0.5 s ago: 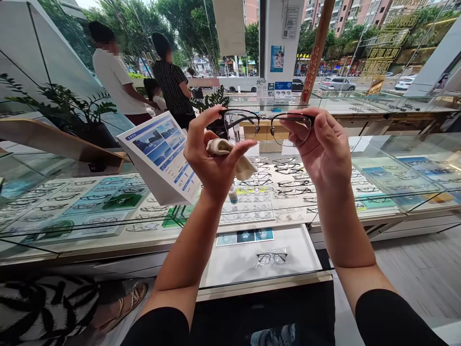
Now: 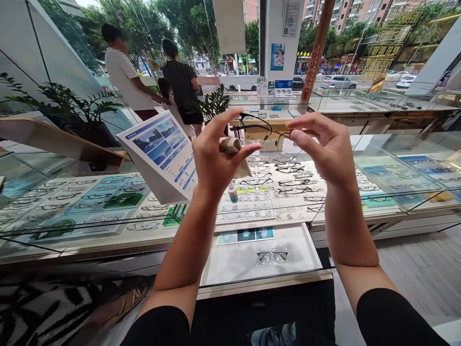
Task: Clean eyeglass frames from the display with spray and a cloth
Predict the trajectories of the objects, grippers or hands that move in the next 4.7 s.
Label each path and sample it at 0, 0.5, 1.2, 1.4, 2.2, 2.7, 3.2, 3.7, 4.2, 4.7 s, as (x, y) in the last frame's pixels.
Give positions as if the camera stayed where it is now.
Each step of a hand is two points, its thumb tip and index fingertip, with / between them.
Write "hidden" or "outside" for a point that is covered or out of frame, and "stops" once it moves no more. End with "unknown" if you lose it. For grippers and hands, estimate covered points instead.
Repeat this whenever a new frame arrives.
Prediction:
black half-rim eyeglasses: (272, 134) (275, 141) (276, 144) (277, 141) (298, 170) (293, 174) (290, 168) stops
beige cleaning cloth: (233, 150) (241, 158) (242, 166) (243, 166) (265, 217) (275, 231) stops
left hand: (263, 147)/(245, 113) (275, 161)/(257, 120) (276, 166)/(259, 123) (277, 159)/(261, 116) (280, 221)/(277, 210) (287, 235)/(284, 223) (287, 236)/(284, 224) stops
right hand: (290, 133)/(288, 130) (279, 144)/(280, 148) (281, 150)/(277, 150) (280, 146)/(280, 144) (299, 167)/(299, 168) (297, 168)/(295, 170) (297, 163)/(295, 168) (300, 162)/(295, 165) (296, 164)/(297, 163) (295, 164)/(297, 164)

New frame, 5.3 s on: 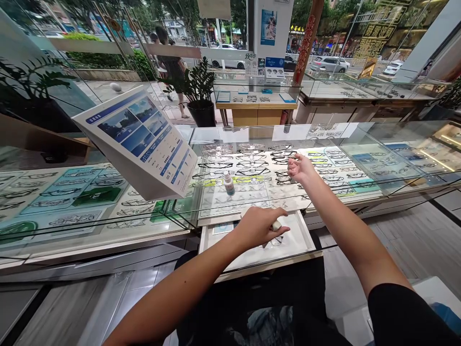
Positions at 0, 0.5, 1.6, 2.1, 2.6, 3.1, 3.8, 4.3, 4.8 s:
dark-framed eyeglasses: hidden hidden (281, 153) (286, 149) (272, 172) (264, 184) (262, 185) (264, 182) (272, 183)
beige cleaning cloth: (276, 226) (277, 225) (276, 224) (274, 221) (251, 205) (248, 206) (248, 201) (249, 198) (243, 205)
left hand: (287, 229)/(284, 218) (287, 229)/(285, 218) (286, 228)/(283, 217) (284, 225)/(282, 215) (262, 183)/(262, 188) (265, 186)/(258, 183) (262, 183)/(258, 182) (262, 184)/(257, 183) (256, 186)/(252, 186)
right hand: (294, 156)/(295, 157) (296, 158)/(295, 159) (291, 141)/(288, 141) (297, 133)/(293, 133) (285, 143)/(283, 159) (279, 158)/(276, 175) (276, 168)/(280, 182) (265, 181)/(266, 184) (274, 182)/(274, 185)

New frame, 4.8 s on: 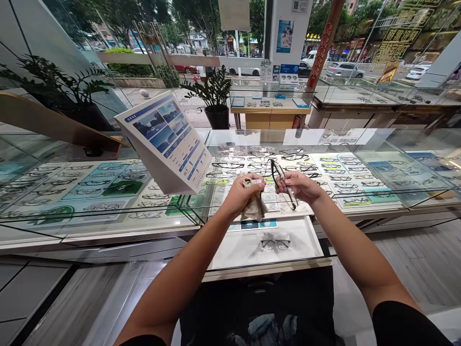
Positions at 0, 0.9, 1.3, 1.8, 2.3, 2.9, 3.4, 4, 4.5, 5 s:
dark-framed eyeglasses: (282, 184) (289, 173) (277, 179) (279, 177) (292, 161) (313, 154) (318, 149) (313, 151) (305, 154) (297, 158)
beige cleaning cloth: (253, 204) (252, 211) (255, 211) (256, 210) (254, 204) (266, 221) (264, 211) (232, 202) (211, 197) (259, 188)
left hand: (266, 186)/(262, 186) (260, 174)/(270, 179) (269, 181)/(272, 180) (270, 179)/(266, 182) (257, 170)/(251, 175) (279, 217)/(286, 207) (268, 198)/(274, 194) (225, 171)/(230, 173) (248, 185)/(240, 167) (252, 175)/(247, 178)
right hand: (284, 182)/(284, 186) (291, 174)/(290, 177) (281, 181)/(283, 183) (281, 177)/(282, 180) (293, 158)/(295, 160) (315, 149)/(315, 154) (319, 147)/(319, 151) (311, 153)/(312, 153) (302, 157)/(305, 158) (293, 161)/(297, 162)

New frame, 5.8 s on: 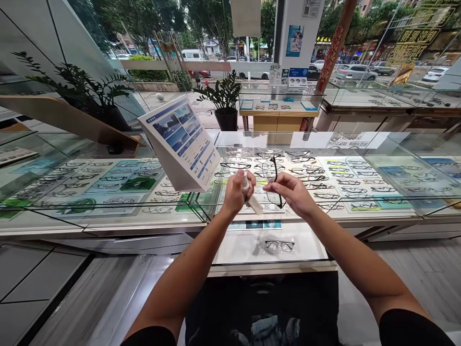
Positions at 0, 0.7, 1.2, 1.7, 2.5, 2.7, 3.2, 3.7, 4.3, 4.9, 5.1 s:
dark-framed eyeglasses: (275, 181) (268, 191) (280, 178) (283, 175) (294, 168) (292, 169) (293, 170) (292, 170) (291, 169) (297, 168) (290, 172)
beige cleaning cloth: (254, 204) (254, 210) (255, 219) (260, 208) (219, 184) (166, 195) (147, 211) (150, 211) (183, 202) (261, 198) (264, 201)
small spray bottle: (246, 185) (254, 189) (263, 191) (256, 186) (231, 179) (179, 189) (151, 185) stops
left hand: (240, 165)/(252, 186) (259, 176)/(253, 187) (273, 188)/(261, 199) (263, 184)/(257, 184) (237, 176)/(237, 171) (188, 184)/(186, 178) (157, 186)/(148, 189) (154, 181)/(134, 178) (187, 196)/(174, 167) (264, 173)/(267, 172) (268, 184)/(267, 176)
right hand: (272, 185)/(276, 187) (265, 194)/(268, 196) (277, 178)/(280, 181) (282, 175)/(285, 178) (293, 168)/(295, 171) (291, 170)/(294, 171) (290, 171)/(293, 173) (289, 171)/(292, 173) (289, 169)/(293, 172) (294, 168)/(297, 171) (289, 172)/(291, 176)

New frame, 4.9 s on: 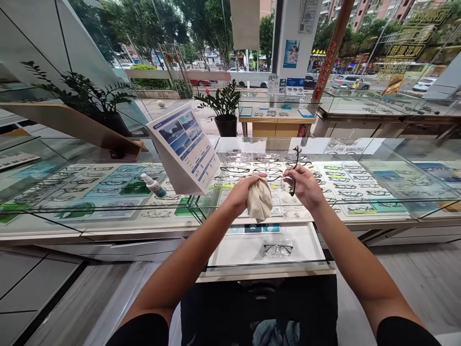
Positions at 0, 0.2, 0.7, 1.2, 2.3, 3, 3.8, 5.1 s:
dark-framed eyeglasses: (293, 170) (287, 174) (284, 177) (286, 175) (281, 180) stops
beige cleaning cloth: (259, 200) (263, 203) (272, 202) (270, 202) (272, 207) (272, 208) (274, 207) (270, 201)
left hand: (262, 176)/(266, 175) (267, 186)/(265, 179) (271, 185)/(269, 184) (271, 184)/(266, 189) (277, 194)/(272, 185) (280, 193)/(274, 189) (279, 198)/(278, 195) (281, 196)/(275, 197)
right hand: (291, 171)/(294, 174) (285, 174)/(288, 178) (282, 178)/(285, 181) (284, 177)/(287, 181) (279, 181)/(282, 184) (278, 182)/(281, 185) (280, 179)/(283, 184) (277, 183)/(280, 188)

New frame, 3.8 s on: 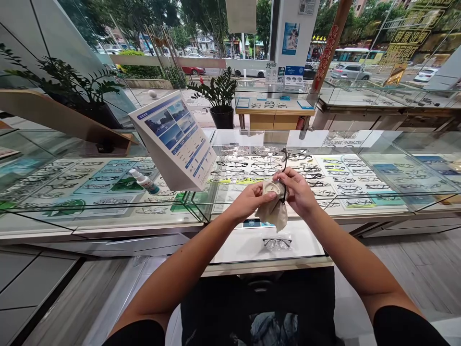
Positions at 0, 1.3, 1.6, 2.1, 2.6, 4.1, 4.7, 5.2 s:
dark-framed eyeglasses: (282, 175) (280, 178) (276, 181) (278, 183) (270, 190) (272, 189) (272, 188) (285, 162)
beige cleaning cloth: (273, 205) (270, 199) (262, 203) (261, 191) (256, 193) (263, 197) (261, 197) (229, 172)
left hand: (279, 195)/(277, 192) (281, 194)/(275, 194) (272, 183)/(269, 196) (255, 169)/(261, 183) (257, 172)/(260, 185) (269, 190)/(266, 184) (252, 167)/(255, 179) (250, 155)/(235, 171)
right hand: (280, 175)/(283, 180) (277, 180)/(280, 185) (273, 182)/(275, 188) (276, 185)/(277, 191) (267, 194)/(270, 199) (270, 192)/(274, 197) (269, 189)/(273, 196) (282, 161)/(283, 168)

